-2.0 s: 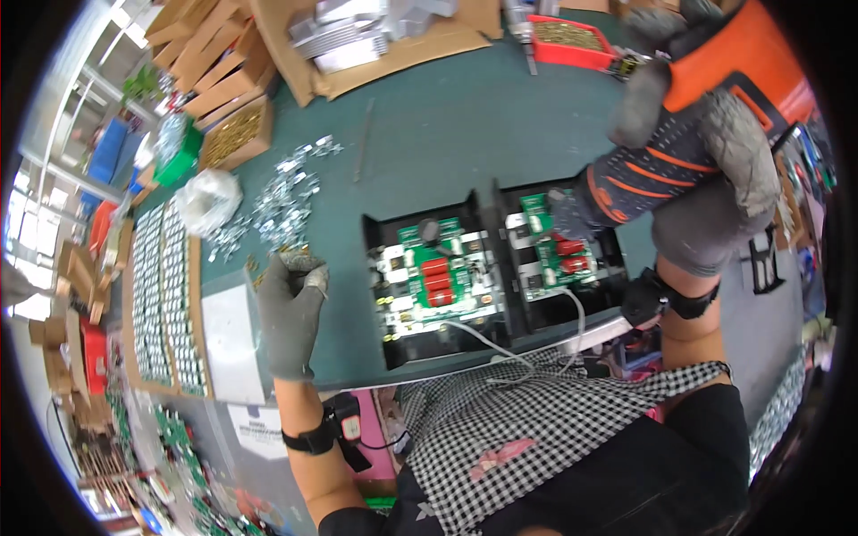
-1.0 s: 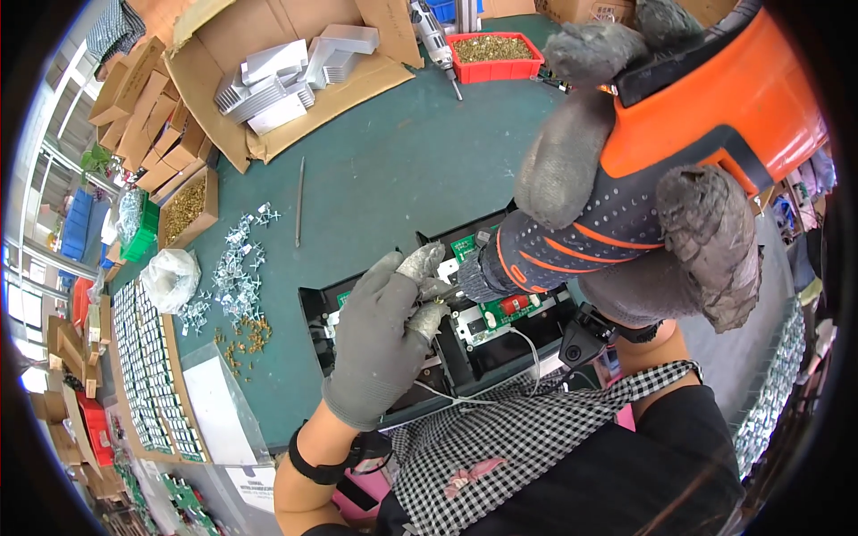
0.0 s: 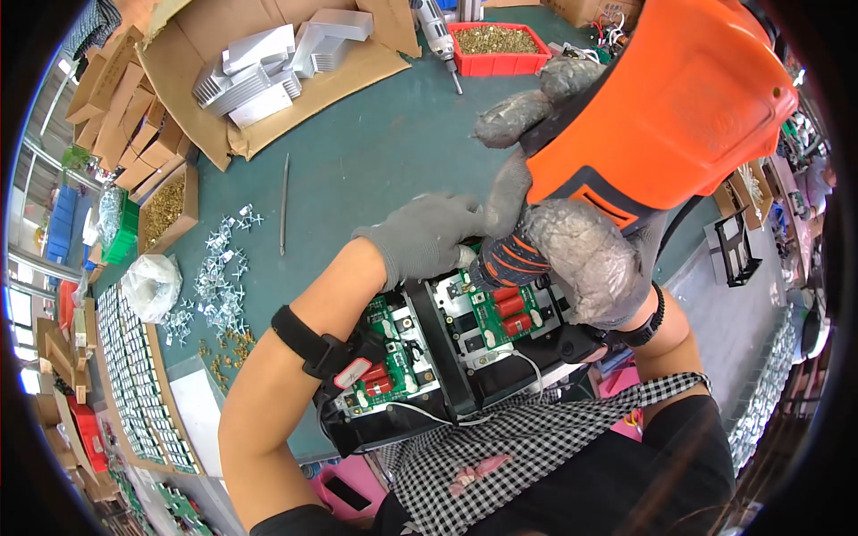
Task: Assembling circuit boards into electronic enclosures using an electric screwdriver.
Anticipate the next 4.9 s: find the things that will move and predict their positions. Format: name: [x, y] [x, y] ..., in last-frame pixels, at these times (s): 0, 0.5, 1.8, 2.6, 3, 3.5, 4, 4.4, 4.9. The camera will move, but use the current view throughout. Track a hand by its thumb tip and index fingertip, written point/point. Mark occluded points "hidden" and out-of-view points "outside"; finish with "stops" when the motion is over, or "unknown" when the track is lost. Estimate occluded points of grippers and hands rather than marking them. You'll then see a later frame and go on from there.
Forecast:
orange and black electric screwdriver: [630, 141] [604, 132] [597, 161] [685, 165] [718, 167] [661, 113] [573, 86] [628, 77] [716, 134]
small brass screw: hidden hidden hidden [444, 291] [478, 283] hidden hidden hidden hidden
left hand: [468, 259]/[491, 231] [464, 252]/[478, 225] [274, 328]/[265, 315] [437, 299]/[441, 251] [474, 290]/[466, 232] [485, 316]/[490, 241] [478, 310]/[484, 262] [510, 308]/[503, 243] [511, 269]/[503, 249]
right hand: [507, 227]/[539, 132] [468, 238]/[495, 124] [590, 198]/[558, 93] [615, 200]/[618, 163] [596, 233]/[577, 124] [583, 150]/[612, 62] [515, 184]/[534, 72] [537, 151]/[576, 26] [632, 188]/[674, 94]

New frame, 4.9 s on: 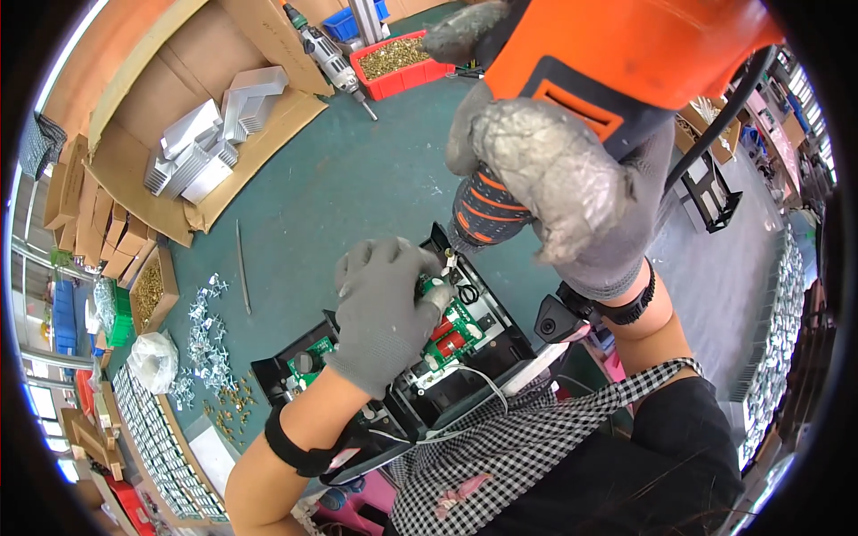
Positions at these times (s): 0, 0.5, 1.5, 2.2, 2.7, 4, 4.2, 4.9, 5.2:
orange and black electric screwdriver: [583, 87] [596, 92] [454, 111] [505, 136] [547, 175] [549, 164] [547, 171] [516, 174] [520, 170]
left hand: [442, 295]/[429, 276] [445, 316]/[434, 296] [441, 337]/[449, 295] [265, 391]/[255, 379] [337, 368]/[317, 354] [440, 358]/[426, 319] [437, 357]/[426, 319] [434, 350]/[431, 312] [438, 348]/[430, 323]
right hand: [471, 209]/[500, 62] [478, 180]/[516, 59] [419, 233]/[409, 118] [497, 134]/[473, 118] [593, 159]/[519, 58] [464, 242]/[458, 130] [461, 252]/[460, 136] [434, 275]/[445, 166] [433, 292]/[436, 163]

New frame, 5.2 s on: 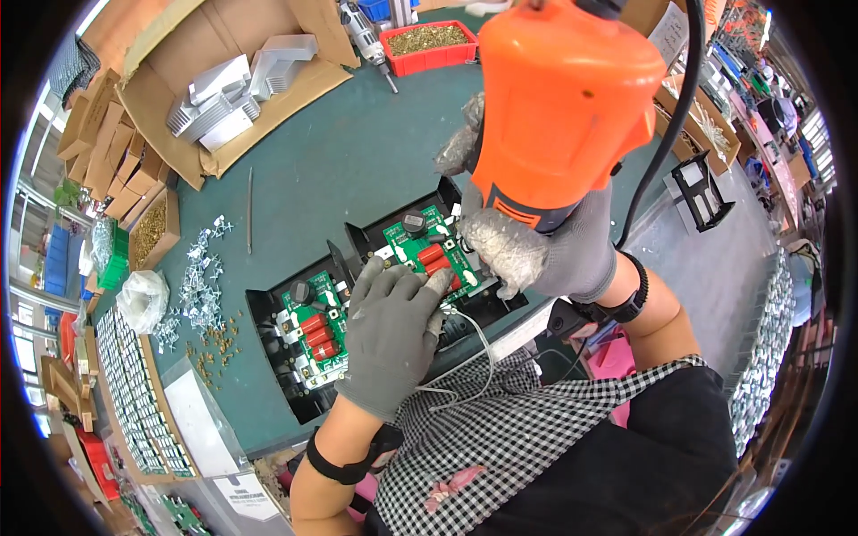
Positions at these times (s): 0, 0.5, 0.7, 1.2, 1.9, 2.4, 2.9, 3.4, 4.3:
orange and black electric screwdriver: [556, 121] [574, 126] [553, 114] [528, 123] [495, 103] [359, 79] [427, 51] [537, 108] [544, 113]
left hand: [441, 313]/[436, 286] [477, 292]/[463, 260] [479, 279]/[466, 239] [466, 290]/[451, 254] [458, 297]/[456, 264] [440, 300]/[436, 271] [434, 304]/[421, 292] [454, 288]/[454, 255] [457, 294]/[436, 240]
right hand: [461, 223]/[477, 108] [473, 236]/[497, 98] [470, 230]/[482, 84] [452, 226]/[469, 118] [455, 232]/[486, 99] [410, 218]/[420, 78] [451, 200]/[467, 86] [465, 219]/[483, 107] [471, 212]/[487, 97]

